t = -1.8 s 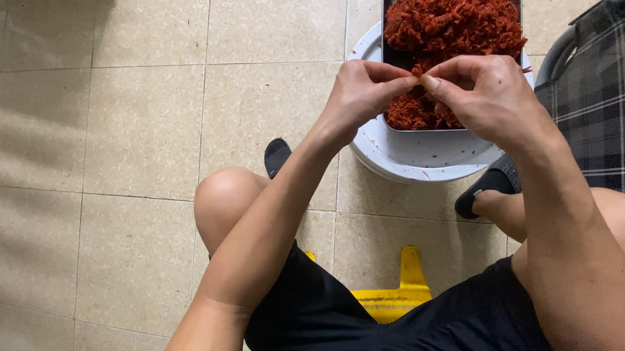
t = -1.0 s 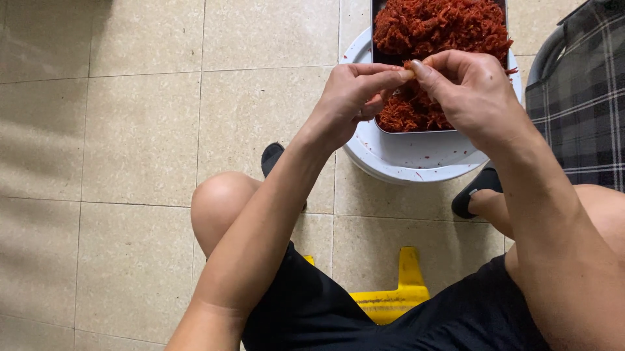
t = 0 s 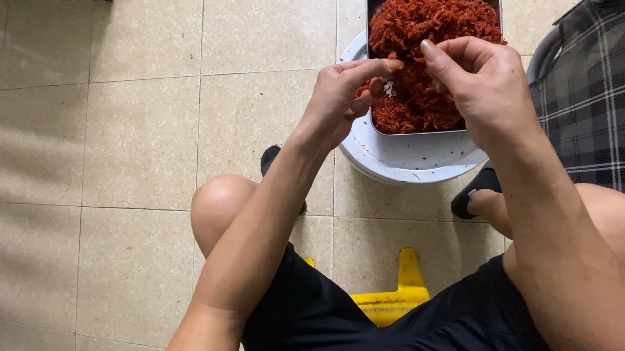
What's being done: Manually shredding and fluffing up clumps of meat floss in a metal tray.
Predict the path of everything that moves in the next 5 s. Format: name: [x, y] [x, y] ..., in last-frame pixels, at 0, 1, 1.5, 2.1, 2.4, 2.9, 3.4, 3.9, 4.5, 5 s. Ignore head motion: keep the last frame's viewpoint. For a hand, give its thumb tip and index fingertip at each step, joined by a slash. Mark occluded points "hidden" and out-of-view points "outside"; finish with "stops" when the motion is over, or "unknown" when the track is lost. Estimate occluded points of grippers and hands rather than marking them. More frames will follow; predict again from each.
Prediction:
small piece of red meat floss: [396, 64] [401, 71] [401, 67] [408, 74] [399, 71] [406, 83] [407, 83] [407, 71] [409, 73] [398, 83]
left hand: [386, 69]/[397, 68] [392, 76]/[399, 77] [389, 74]/[395, 73] [397, 79]/[406, 77] [390, 76]/[392, 72] [402, 90]/[405, 82] [396, 85]/[401, 90] [396, 69]/[401, 73] [404, 78]/[407, 75] [394, 79]/[395, 78]
right hand: [430, 51]/[425, 60] [448, 47]/[443, 56] [416, 70]/[413, 60] [423, 55]/[416, 65] [412, 76]/[411, 66] [415, 82]/[418, 84] [414, 84]/[407, 93] [423, 81]/[421, 69] [415, 70]/[413, 74] [414, 87]/[416, 80]

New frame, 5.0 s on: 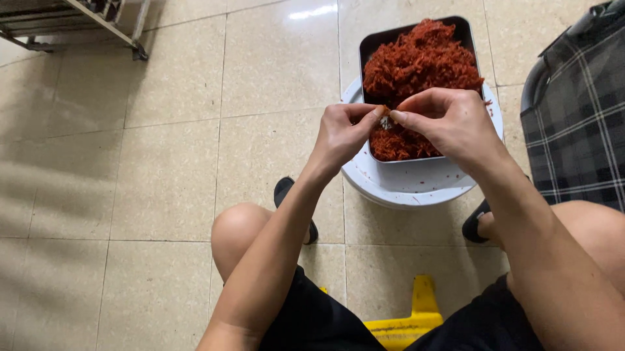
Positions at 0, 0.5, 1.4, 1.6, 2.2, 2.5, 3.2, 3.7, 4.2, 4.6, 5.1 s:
small piece of red meat floss: [386, 111] [387, 119] [395, 101] [395, 99] [399, 94] [397, 93] [398, 105] stops
left hand: [382, 108]/[384, 107] [376, 116]/[389, 120] [387, 108]/[401, 107] [388, 104]/[398, 103] [386, 101]/[396, 94] [391, 103]/[400, 96] [395, 110]/[402, 104] [385, 108]/[392, 105] [391, 111]/[397, 106] [381, 109]/[389, 107] [383, 107]/[389, 107]
right hand: [399, 113]/[401, 107] [405, 122]/[400, 112] [399, 95]/[405, 96] [400, 95]/[399, 97] [405, 94]/[402, 94] [407, 95]/[409, 93] [402, 101]/[405, 103] [419, 86]/[412, 92] [400, 103]/[404, 105] [408, 91]/[408, 97] [417, 85]/[412, 92]

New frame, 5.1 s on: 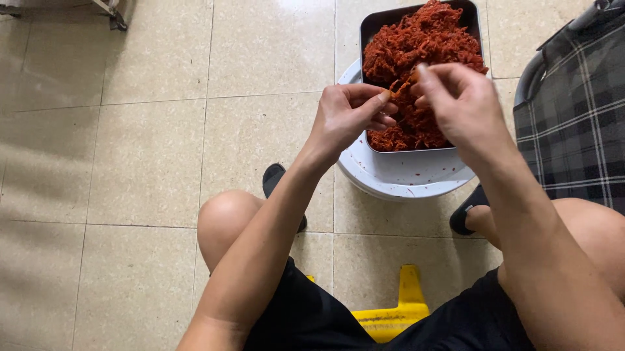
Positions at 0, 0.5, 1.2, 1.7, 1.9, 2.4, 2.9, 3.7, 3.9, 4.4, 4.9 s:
small piece of red meat floss: [394, 91] [393, 94] [395, 89] [393, 91] [396, 89] [384, 96] [393, 117] [362, 118] [373, 114] [393, 99] [400, 100]
left hand: [382, 93]/[388, 94] [381, 94]/[388, 93] [385, 97]/[393, 96] [380, 92]/[387, 93] [386, 95]/[393, 95] [374, 95]/[379, 95] [386, 108]/[378, 122] [342, 72]/[379, 87] [341, 69]/[385, 80] [387, 104]/[391, 92] [388, 105]/[394, 93]
right hand: [421, 71]/[415, 78] [422, 74]/[421, 70] [402, 94]/[400, 88] [413, 84]/[410, 77] [401, 95]/[402, 86] [423, 81]/[422, 75] [401, 120]/[409, 112] [398, 112]/[396, 100] [375, 119]/[379, 105] [400, 98]/[401, 92] [404, 90]/[410, 94]

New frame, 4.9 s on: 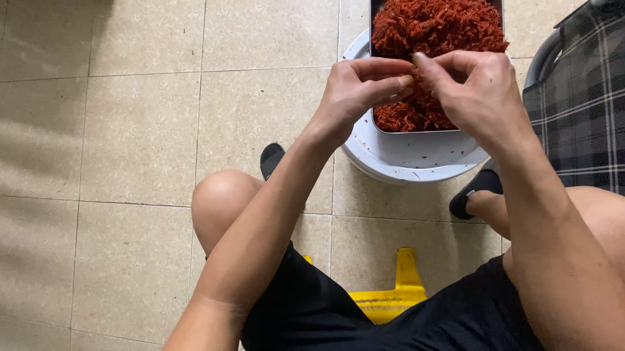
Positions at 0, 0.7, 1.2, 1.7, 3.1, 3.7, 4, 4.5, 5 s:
small piece of red meat floss: [413, 75] [415, 73] [418, 70] [416, 68] [411, 68] [398, 98] hidden hidden hidden
left hand: [401, 81]/[407, 67] [404, 76]/[408, 71] [406, 75]/[412, 70] [405, 72]/[412, 69] [402, 71]/[409, 63] [389, 98]/[391, 88] [390, 73]/[392, 70] [367, 41]/[383, 52] [366, 34]/[397, 34]
right hand: [419, 64]/[425, 69] [428, 57]/[429, 65] [429, 59]/[431, 63] [420, 59]/[420, 68] [433, 57]/[433, 65] [414, 102]/[412, 91] [416, 128]/[395, 116] [416, 116]/[391, 103] [413, 90]/[415, 80]

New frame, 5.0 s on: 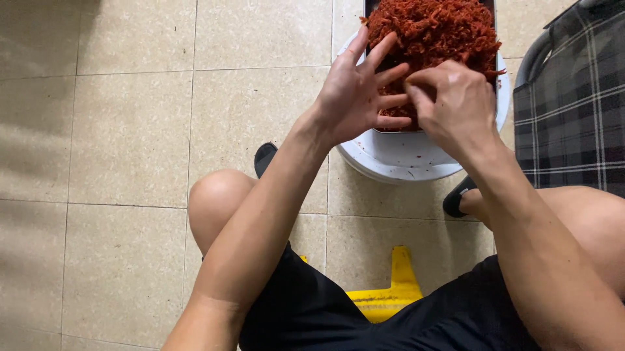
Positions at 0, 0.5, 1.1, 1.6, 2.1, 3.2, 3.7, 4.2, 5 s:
large clump of red meat floss: hidden hidden hidden hidden hidden [447, 82] [430, 67] [437, 65] [477, 46]
left hand: [360, 32]/[391, 33] [394, 67]/[409, 62] [391, 86]/[390, 83] [382, 87]/[400, 49] [404, 74]/[401, 67] [407, 87]/[395, 86] [415, 82]/[403, 75] [435, 76]/[437, 76] [392, 30]/[402, 42]
right hand: [407, 88]/[409, 79] [411, 85]/[403, 73] [412, 106]/[411, 94] [449, 94]/[457, 81] [417, 99]/[434, 70] [453, 85]/[460, 65] [457, 75]/[464, 52] [431, 98]/[446, 48] [463, 67]/[474, 28]

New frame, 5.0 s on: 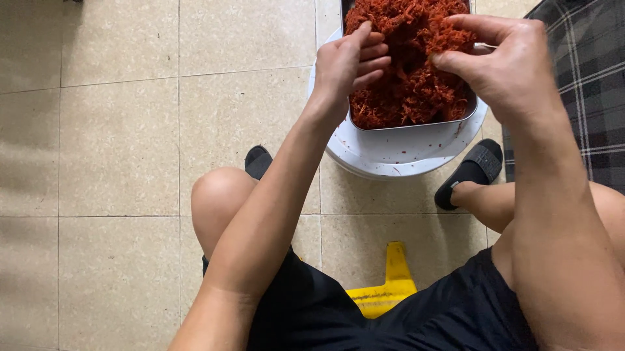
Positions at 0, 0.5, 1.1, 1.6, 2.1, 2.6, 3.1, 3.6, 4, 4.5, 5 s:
large clump of red meat floss: [449, 39] [377, 77] [346, 55] [340, 62] [359, 70] [331, 67] [359, 88] [360, 85] [343, 83] stops
left hand: [367, 26]/[379, 38] [368, 43]/[390, 46] [346, 18]/[358, 29] [340, 24]/[355, 38] [360, 31]/[368, 49] [326, 19]/[343, 46] [372, 55]/[377, 70] [366, 59]/[375, 64] [348, 55]/[361, 61] stops
right hand: [437, 60]/[446, 21] [378, 89]/[366, 47] [373, 93]/[373, 70] [397, 49]/[400, 37] [387, 38]/[384, 33] [392, 80]/[386, 78] [406, 63]/[394, 39] [401, 63]/[391, 51] [399, 95]/[368, 74] [394, 96]/[391, 80] [387, 81]/[391, 73]

